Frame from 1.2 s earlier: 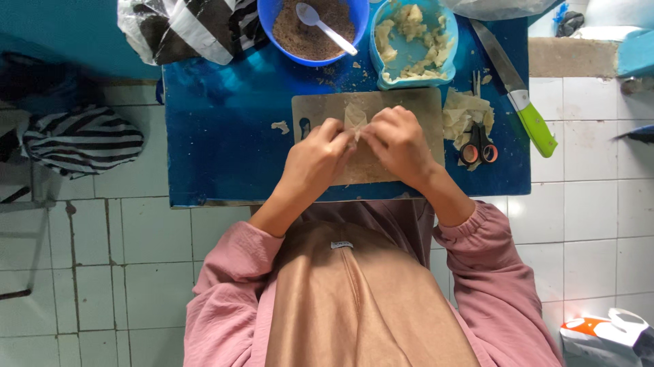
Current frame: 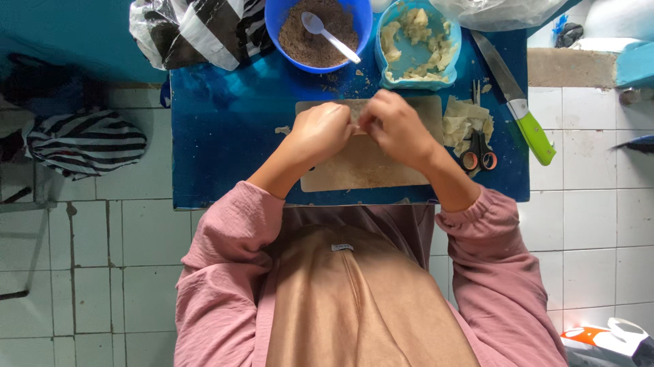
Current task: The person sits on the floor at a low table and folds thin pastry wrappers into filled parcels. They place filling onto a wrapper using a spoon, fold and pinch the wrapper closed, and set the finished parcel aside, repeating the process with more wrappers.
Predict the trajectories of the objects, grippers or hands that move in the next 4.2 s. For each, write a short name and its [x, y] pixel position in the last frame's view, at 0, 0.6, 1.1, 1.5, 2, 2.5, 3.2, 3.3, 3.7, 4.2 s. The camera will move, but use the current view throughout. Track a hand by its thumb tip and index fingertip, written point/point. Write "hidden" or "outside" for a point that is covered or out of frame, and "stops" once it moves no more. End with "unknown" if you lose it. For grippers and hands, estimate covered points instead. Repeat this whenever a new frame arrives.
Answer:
small rolled pastry parcel: [359, 129] [359, 127] [355, 120] [351, 114] [345, 103] hidden hidden hidden hidden hidden
black and white striped plastic bag: [200, 31] [200, 31] [200, 31] [200, 31] [200, 31] [200, 31] [200, 31] [200, 31] [212, 65] [217, 117]
left hand: [353, 127]/[342, 128] [352, 128]/[353, 119] [343, 132]/[350, 116] [334, 125]/[333, 107] [237, 147]/[221, 129] [242, 144]/[231, 133] [236, 138]/[229, 130] [228, 142]/[219, 134] [175, 146]/[153, 137] [175, 123]/[182, 112]
right hand: [368, 125]/[367, 123] [370, 133]/[367, 123] [365, 133]/[362, 121] [361, 116]/[358, 107] [350, 105]/[354, 97] outside [324, 8]/outside [221, 54]/[224, 20] [215, 165]/[210, 161] [262, 216]/[251, 193]

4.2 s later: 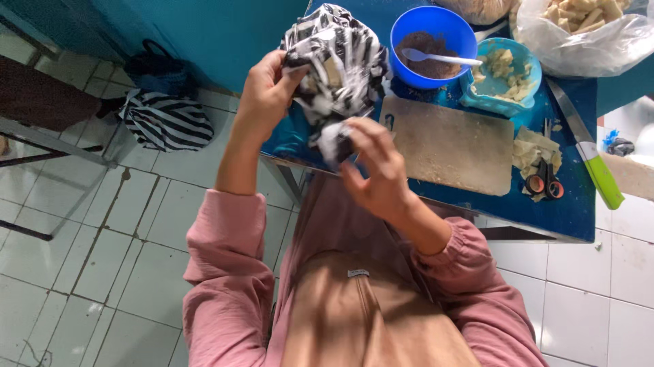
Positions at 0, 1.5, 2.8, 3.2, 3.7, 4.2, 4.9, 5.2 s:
black and white striped plastic bag: [335, 73] [315, 69] [371, 23] [364, 36] stops
stack of round pastry wrappers: hidden hidden [461, 140] [404, 142] [408, 149] [395, 141] [427, 136] [418, 134]
wrinkled round pastry wrappers: hidden hidden hidden hidden [467, 138] [514, 133] stops
left hand: [293, 77]/[302, 70] [268, 1]/outside outside [378, 129]/[394, 132] [390, 142]/[400, 138] [382, 143]/[389, 135] [419, 160]/[419, 150] [404, 148]/[411, 149]
right hand: [346, 163]/[349, 133] [329, 29]/[325, 23] [497, 133]/[483, 120] [428, 119]/[429, 103] [480, 132]/[473, 125] [476, 149]/[520, 113] [429, 151]/[452, 129] [418, 164]/[433, 134]

